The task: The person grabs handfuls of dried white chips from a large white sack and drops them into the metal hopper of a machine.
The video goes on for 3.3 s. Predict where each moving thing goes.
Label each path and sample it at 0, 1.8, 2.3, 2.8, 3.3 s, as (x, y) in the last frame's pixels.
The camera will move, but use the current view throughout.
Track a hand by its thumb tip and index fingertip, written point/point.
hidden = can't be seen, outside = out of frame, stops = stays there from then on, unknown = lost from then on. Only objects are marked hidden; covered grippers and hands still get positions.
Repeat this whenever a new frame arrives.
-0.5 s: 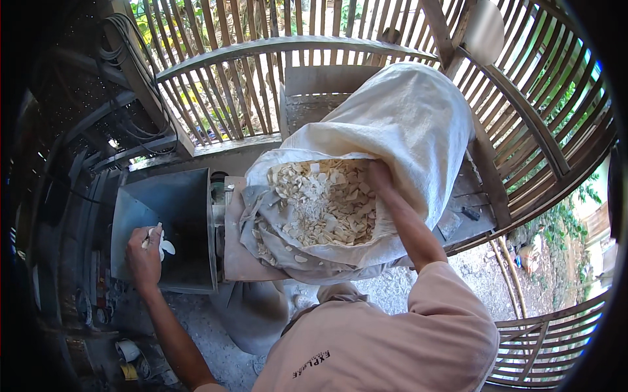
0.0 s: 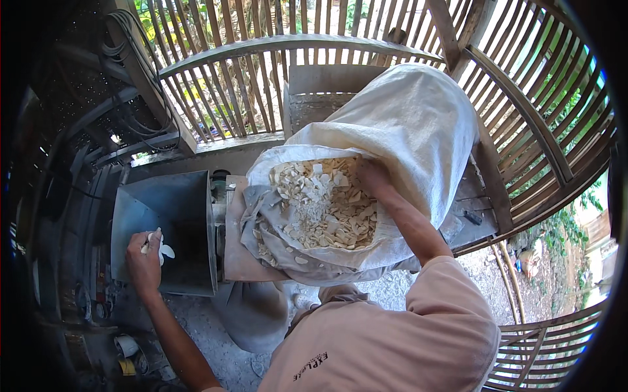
large handful of dried white chips: hidden (319, 194) (314, 188) (337, 177) (184, 146)
left hand: (155, 232)/(151, 236) (302, 178)/(288, 169) (301, 183)/(304, 182) (338, 177)/(335, 169) (181, 144)/(176, 136)
right hand: (358, 174)/(361, 169) (314, 217)/(348, 183) (311, 192)/(320, 177) (345, 184)/(341, 169) (199, 145)/(190, 136)

